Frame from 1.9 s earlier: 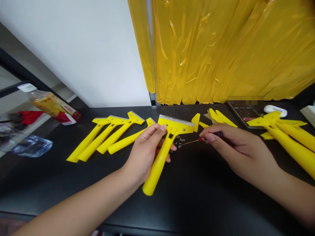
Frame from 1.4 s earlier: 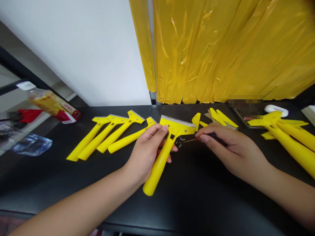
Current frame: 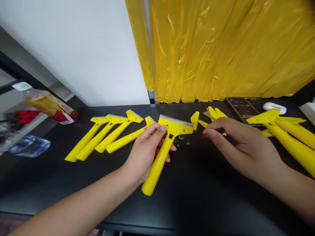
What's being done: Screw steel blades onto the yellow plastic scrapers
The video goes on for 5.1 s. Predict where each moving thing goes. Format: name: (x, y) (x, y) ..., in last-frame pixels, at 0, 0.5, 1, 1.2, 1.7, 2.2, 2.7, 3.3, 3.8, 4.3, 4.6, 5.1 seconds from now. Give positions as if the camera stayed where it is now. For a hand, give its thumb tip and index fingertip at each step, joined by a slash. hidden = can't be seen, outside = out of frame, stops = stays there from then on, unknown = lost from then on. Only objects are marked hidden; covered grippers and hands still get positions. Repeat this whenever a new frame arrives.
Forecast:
yellow scraper with steel blade: (163, 151) (164, 151) (164, 151) (164, 151) (164, 151) (164, 151) (169, 162) (171, 169) (171, 169) (166, 158) (162, 150) (163, 144)
red and black screwdriver: (205, 136) (206, 137) (205, 136) (207, 136) (209, 135) (209, 134) (223, 134) (219, 137) (218, 148) (210, 146) (206, 144) (204, 140)
left hand: (169, 126)/(168, 131) (170, 127)/(169, 130) (170, 126)/(170, 130) (171, 127)/(169, 132) (170, 127)/(169, 132) (170, 127)/(169, 131) (178, 136)/(177, 142) (182, 143)/(184, 149) (188, 146)/(186, 151) (180, 135)/(177, 142) (174, 130)/(170, 133) (173, 130)/(171, 132)
right hand: (208, 133)/(205, 136) (208, 133)/(206, 138) (208, 133)/(204, 137) (209, 132)/(205, 136) (212, 131)/(208, 133) (212, 130)/(208, 132) (235, 125)/(225, 130) (227, 132)/(221, 135) (229, 151)/(221, 152) unknown

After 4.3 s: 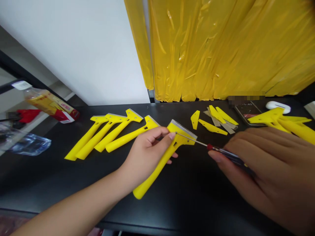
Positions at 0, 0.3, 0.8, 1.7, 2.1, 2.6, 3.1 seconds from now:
yellow scraper with steel blade: (165, 157) (161, 150) (161, 143) (163, 145) (162, 144) (163, 142) (164, 132)
red and black screwdriver: (209, 146) (206, 144) (204, 140) (202, 138) (203, 137) (201, 139) (199, 140)
left hand: (179, 135)/(176, 141) (173, 129)/(169, 132) (172, 129)/(170, 131) (171, 128)/(167, 131) (171, 128)/(167, 130) (171, 129)/(172, 126) (171, 131)/(173, 130)

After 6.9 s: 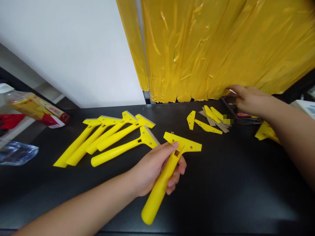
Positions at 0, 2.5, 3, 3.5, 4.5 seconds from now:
red and black screwdriver: (232, 92) (236, 94) (237, 95) (244, 93) hidden
right hand: (226, 100)/(225, 90) (233, 101)/(232, 92) (231, 103)/(232, 95) (245, 104)/(239, 101) unknown

